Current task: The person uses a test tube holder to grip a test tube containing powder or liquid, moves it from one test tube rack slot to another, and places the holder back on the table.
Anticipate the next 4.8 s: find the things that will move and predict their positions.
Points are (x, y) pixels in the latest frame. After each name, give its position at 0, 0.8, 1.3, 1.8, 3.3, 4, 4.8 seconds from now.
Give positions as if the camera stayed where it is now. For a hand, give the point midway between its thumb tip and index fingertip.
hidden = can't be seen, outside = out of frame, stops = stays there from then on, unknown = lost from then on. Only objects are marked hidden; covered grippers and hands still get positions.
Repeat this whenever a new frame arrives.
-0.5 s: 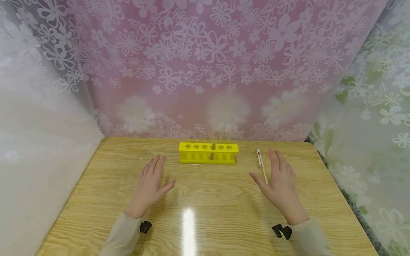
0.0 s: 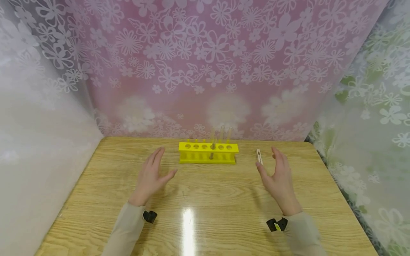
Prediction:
left hand: (175, 158) (183, 153) (188, 152) (192, 152) stops
right hand: (269, 155) (269, 153) (265, 157) (263, 158) (264, 161) (265, 164) (266, 155)

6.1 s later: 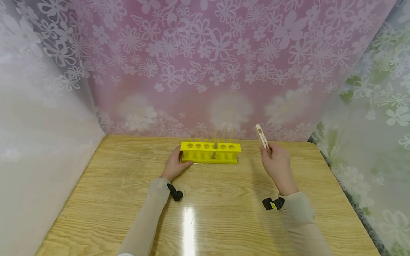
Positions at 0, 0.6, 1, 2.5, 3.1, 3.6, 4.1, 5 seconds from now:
wooden test tube holder: (265, 142) (252, 140) (242, 138) (227, 142) (227, 142) (225, 143) (225, 144) (223, 149)
right hand: (265, 148) (252, 146) (244, 145) (232, 150) (233, 150) (232, 150) (230, 150) (230, 156)

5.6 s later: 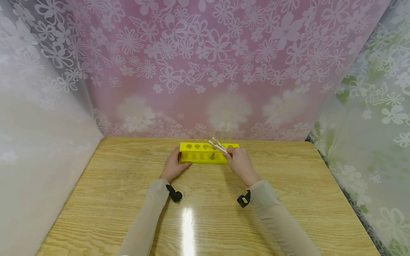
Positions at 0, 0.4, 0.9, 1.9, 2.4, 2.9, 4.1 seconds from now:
wooden test tube holder: (222, 149) (222, 149) (222, 149) (222, 147) (224, 145) (225, 142) (226, 138)
glass test tube with dark contents: (214, 146) (214, 146) (214, 147) (214, 146) (216, 143) (216, 140) (216, 136)
right hand: (228, 156) (229, 156) (228, 156) (228, 154) (229, 153) (230, 151) (230, 145)

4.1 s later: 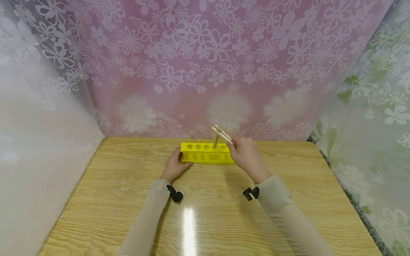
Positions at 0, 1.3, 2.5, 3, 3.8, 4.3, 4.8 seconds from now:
wooden test tube holder: (227, 138) (220, 137) (216, 143) (216, 147) stops
glass test tube with dark contents: (217, 136) (210, 135) (208, 143) (207, 145) stops
right hand: (231, 145) (224, 144) (222, 151) (222, 154) stops

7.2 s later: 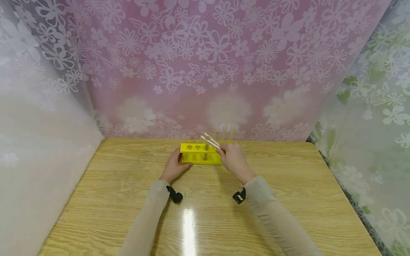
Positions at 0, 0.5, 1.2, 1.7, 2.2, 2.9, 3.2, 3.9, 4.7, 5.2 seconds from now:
wooden test tube holder: (215, 144) (216, 144) (216, 143) (216, 143) (216, 143) (217, 142) (217, 141) (223, 140) (234, 141) (241, 142)
right hand: (220, 150) (221, 150) (221, 150) (222, 151) (223, 151) (223, 150) (222, 149) (227, 150) (235, 148) (243, 148)

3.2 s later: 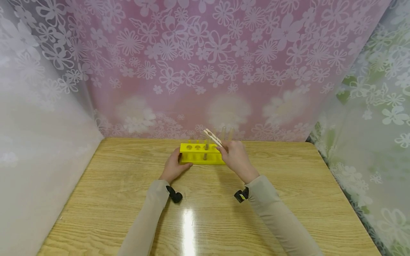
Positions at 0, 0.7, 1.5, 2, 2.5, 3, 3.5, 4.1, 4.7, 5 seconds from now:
wooden test tube holder: (217, 141) (223, 140) (234, 141) (241, 142) (247, 143) (250, 148) (257, 151) (258, 156) (261, 161) (261, 162)
right hand: (221, 149) (226, 150) (235, 148) (243, 148) (248, 149) (251, 154) (258, 158) (260, 160) (263, 164) (263, 166)

